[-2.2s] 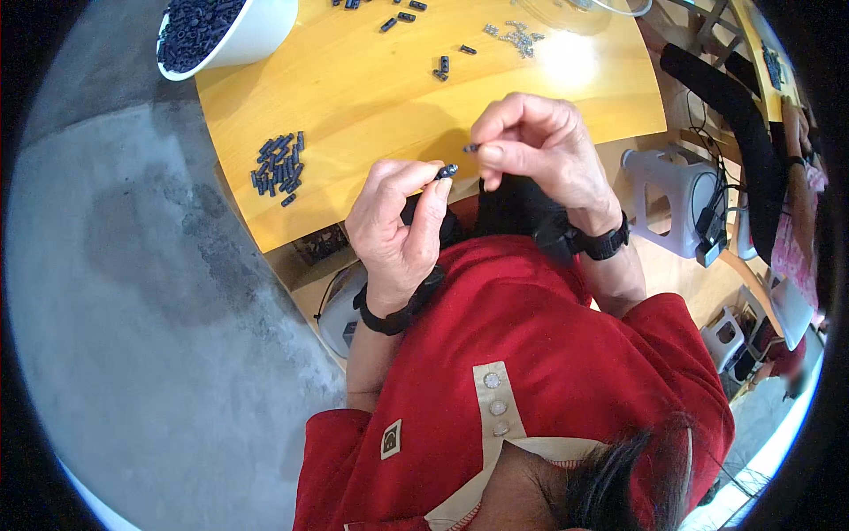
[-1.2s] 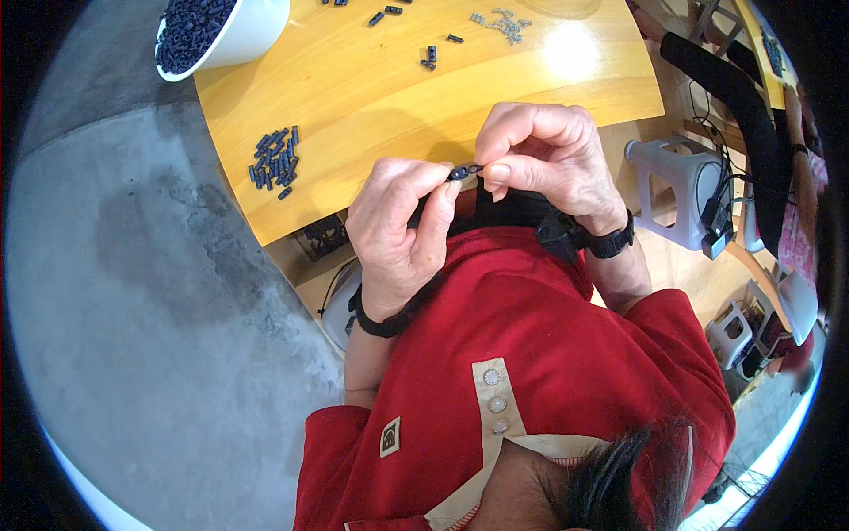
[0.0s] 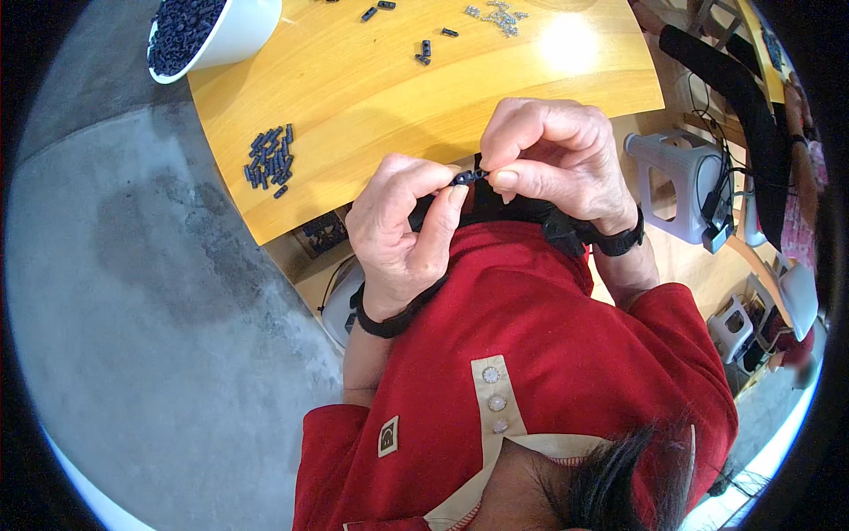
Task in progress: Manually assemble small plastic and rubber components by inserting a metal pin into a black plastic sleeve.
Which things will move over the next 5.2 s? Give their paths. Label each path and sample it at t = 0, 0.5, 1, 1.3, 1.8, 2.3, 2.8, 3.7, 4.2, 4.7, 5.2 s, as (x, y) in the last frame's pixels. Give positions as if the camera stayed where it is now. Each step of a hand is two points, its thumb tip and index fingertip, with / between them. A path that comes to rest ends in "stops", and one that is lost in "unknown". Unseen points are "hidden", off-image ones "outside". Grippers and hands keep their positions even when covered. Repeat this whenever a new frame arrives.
black plastic sleeve: (463, 178) (460, 176) (462, 173) (461, 166) (463, 174) (464, 177) (430, 175) (376, 173) hidden hidden hidden
small black plastic plunger: (480, 174) (478, 173) (475, 167) (473, 159) (470, 170) (468, 175) (435, 172) (381, 170) hidden hidden hidden
black plastic sleeve: (426, 48) (426, 48) (426, 48) (426, 48) (426, 48) (426, 48) (426, 48) (426, 48) (426, 48) (428, 50) (457, 94)
left hand: (454, 180)/(450, 176) (452, 181)/(448, 173) (450, 180)/(449, 171) (449, 177)/(448, 165) (457, 183)/(457, 172) (453, 183)/(463, 158) (460, 198)/(468, 180) (374, 179)/(364, 170) (273, 163)/(264, 156) (286, 162)/(274, 156) (373, 161)/(364, 151)
right hand: (496, 178)/(495, 170) (494, 175)/(496, 169) (480, 155)/(474, 159) (495, 135)/(482, 153) (481, 154)/(472, 162) (473, 170)/(455, 179) (476, 202)/(436, 193) (449, 166)/(425, 172) (457, 111)/(462, 116) (459, 56)/(434, 41) (460, 100)/(449, 90)

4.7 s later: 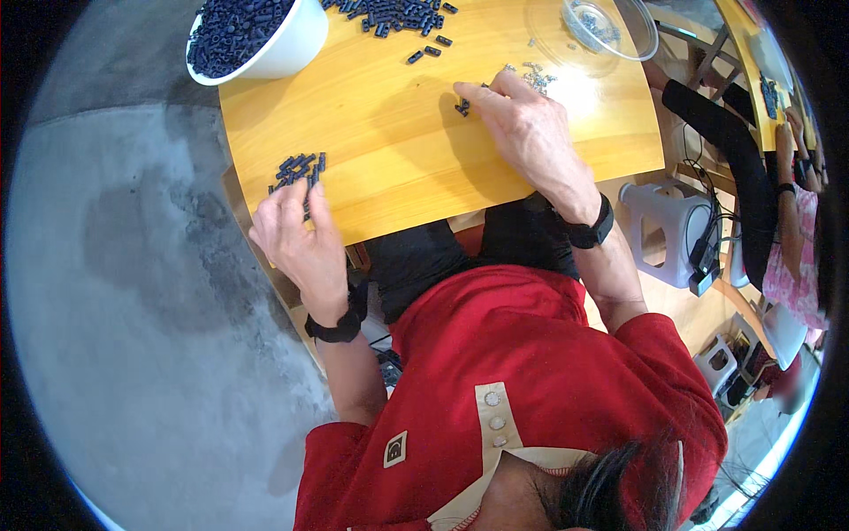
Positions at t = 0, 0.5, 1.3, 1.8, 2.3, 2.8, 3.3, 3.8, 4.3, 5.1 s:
black plastic sleeve: (466, 102) (494, 151) (482, 200) (469, 199) (453, 194) (459, 194) (477, 211) (483, 221) (486, 218) (486, 228)
small metal spring pin: hidden hidden hidden hidden hidden (544, 79) (522, 187) (501, 213) (495, 215) hidden
left hand: (315, 190)/(304, 182) (409, 203)/(404, 193) (472, 210)/(476, 191) (458, 208)/(457, 193) (444, 203)/(442, 193) (451, 203)/(449, 194) (466, 217)/(465, 206) (470, 228)/(471, 216) (468, 224)/(473, 214) (474, 229)/(477, 221)
right hand: (491, 111)/(470, 93) (494, 155)/(484, 145) (493, 193)/(481, 199) (478, 192)/(473, 202) (564, 94)/(564, 85) (558, 82)/(561, 76) (536, 186)/(525, 177) (517, 211)/(512, 190) (502, 215)/(506, 196) (502, 220)/(483, 207)

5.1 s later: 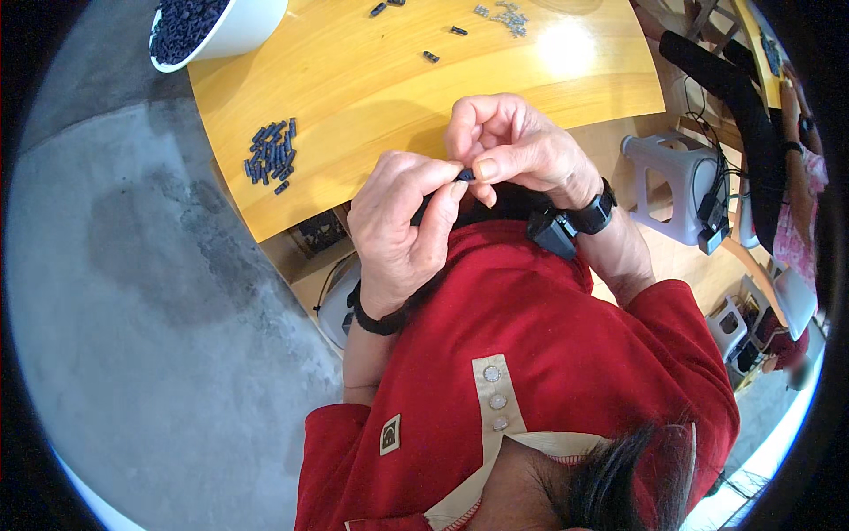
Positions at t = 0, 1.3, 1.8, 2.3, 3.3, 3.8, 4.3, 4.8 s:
black plastic sleeve: (464, 175) (448, 168) (457, 170) (461, 168) (473, 166) (481, 167) (444, 165) (410, 165)
small black plastic plunger: (431, 56) (476, 162) (485, 161) (484, 161) (487, 162) (493, 165) (451, 162) (412, 161)
left hand: (453, 179)/(453, 169) (436, 178)/(431, 165) (448, 179)/(443, 166) (449, 176)/(447, 167) (461, 177)/(459, 163) (460, 173)/(465, 157) (466, 186)/(472, 165) (405, 173)/(393, 162)
right hand: (480, 165)/(461, 154) (490, 153)/(477, 146) (498, 152)/(487, 146) (497, 154)/(489, 148) (496, 141)/(482, 157) (497, 145)/(465, 166) (480, 187)/(464, 185) (457, 156)/(432, 162)

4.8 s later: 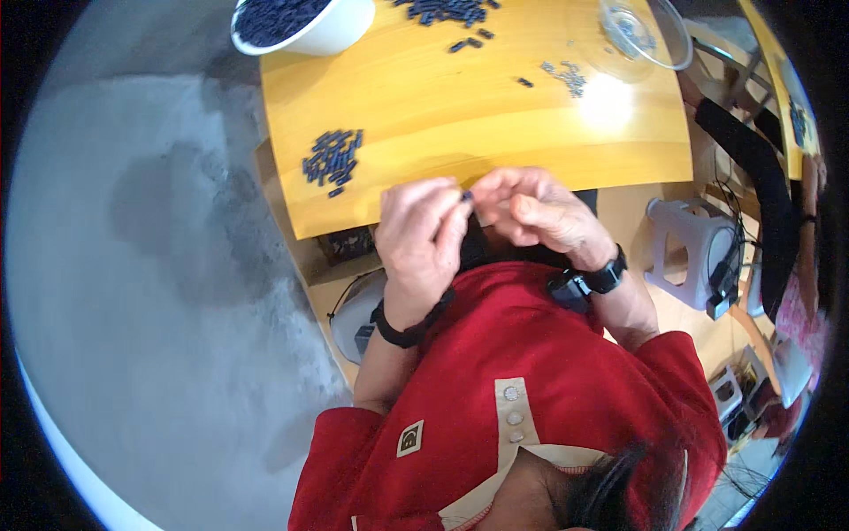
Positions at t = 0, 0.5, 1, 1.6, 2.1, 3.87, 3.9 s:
black plastic sleeve: (456, 46) (456, 46) (453, 47) (501, 173) (510, 191) (501, 187) (502, 187)
left hand: (458, 203)/(451, 191) (343, 159)/(334, 152) (370, 162)/(358, 150) (464, 191)/(464, 176) (494, 199)/(498, 182) (490, 195)/(492, 188) (491, 195)/(492, 189)
right hand: (509, 196)/(484, 198) (509, 87)/(510, 79) (479, 56)/(460, 40) (508, 171)/(493, 167) (516, 196)/(517, 189) (614, 101)/(607, 56) (613, 101)/(606, 57)

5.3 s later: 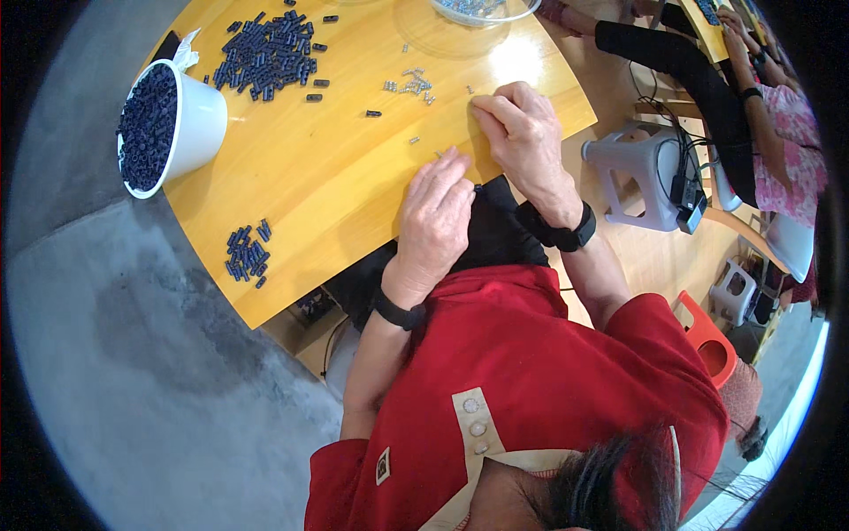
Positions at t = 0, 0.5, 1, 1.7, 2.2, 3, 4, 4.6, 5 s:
black plastic sleeve: (476, 187) (460, 177) (416, 207) (389, 246) (398, 241) (378, 245) (395, 245) (404, 246) (405, 246)
small black plastic plunger: (373, 113) (373, 113) (373, 113) (373, 113) (373, 113) (373, 113) (413, 211) (418, 240) (415, 243)
small metal spring pin: (470, 90) (470, 90) (456, 103) (425, 212) (409, 234) (382, 243) (401, 242) hidden hidden
left hand: (470, 193)/(470, 185) (450, 181)/(452, 175) (408, 214)/(408, 204) (386, 255)/(380, 243) (391, 251)/(386, 240) (374, 252)/(368, 246) (388, 254)/(381, 246) (395, 256)/(390, 249) (398, 256)/(393, 251)
right hand: (481, 113)/(481, 105) (484, 96)/(487, 86) (466, 105)/(463, 100) (435, 204)/(422, 205) (417, 230)/(410, 222) (393, 202)/(395, 196) (418, 206)/(403, 197) (433, 233)/(431, 229) (429, 239)/(430, 236)

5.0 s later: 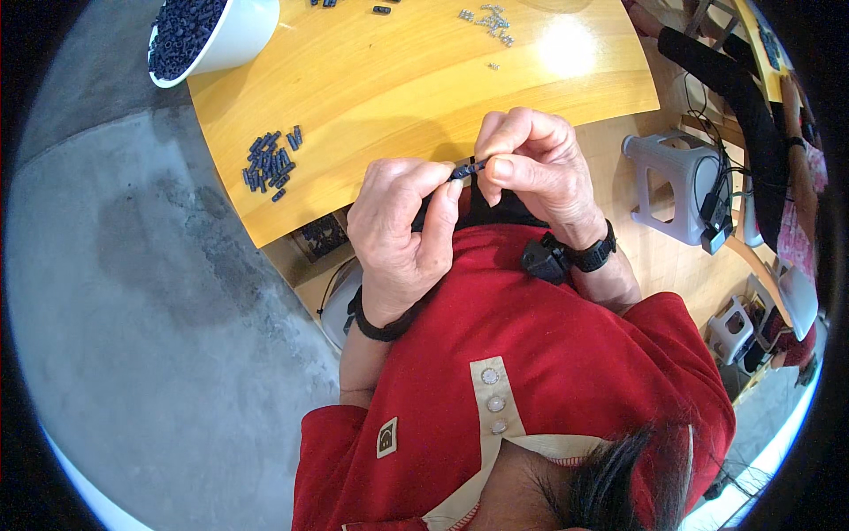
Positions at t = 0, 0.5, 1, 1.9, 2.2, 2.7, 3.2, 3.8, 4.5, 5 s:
black plastic sleeve: (460, 171) (460, 176) (461, 175) hidden hidden hidden (406, 179) (273, 190) hidden hidden
small black plastic plunger: (478, 166) (476, 172) (471, 170) hidden hidden hidden (411, 175) hidden hidden hidden
pile of assembled black plastic parts: (269, 163) (269, 163) (269, 163) (269, 163) (269, 163) (269, 163) (269, 163) (269, 163) (262, 169) (219, 171)
left hand: (450, 181)/(447, 172) (449, 181)/(446, 176) (449, 182)/(445, 176) (453, 183)/(460, 169) (454, 194)/(455, 182) (457, 203)/(453, 186) (400, 183)/(393, 176) (282, 184)/(270, 183) (328, 122)/(307, 106) (258, 168)/(252, 162)
right hand: (494, 165)/(493, 163) (491, 176)/(495, 171) (476, 178)/(481, 173) (478, 161)/(463, 182) (461, 193)/(428, 197) (453, 200)/(443, 205) (450, 146)/(433, 143) (511, 51)/(494, 39) (439, 121)/(425, 121) (461, 125)/(449, 125)

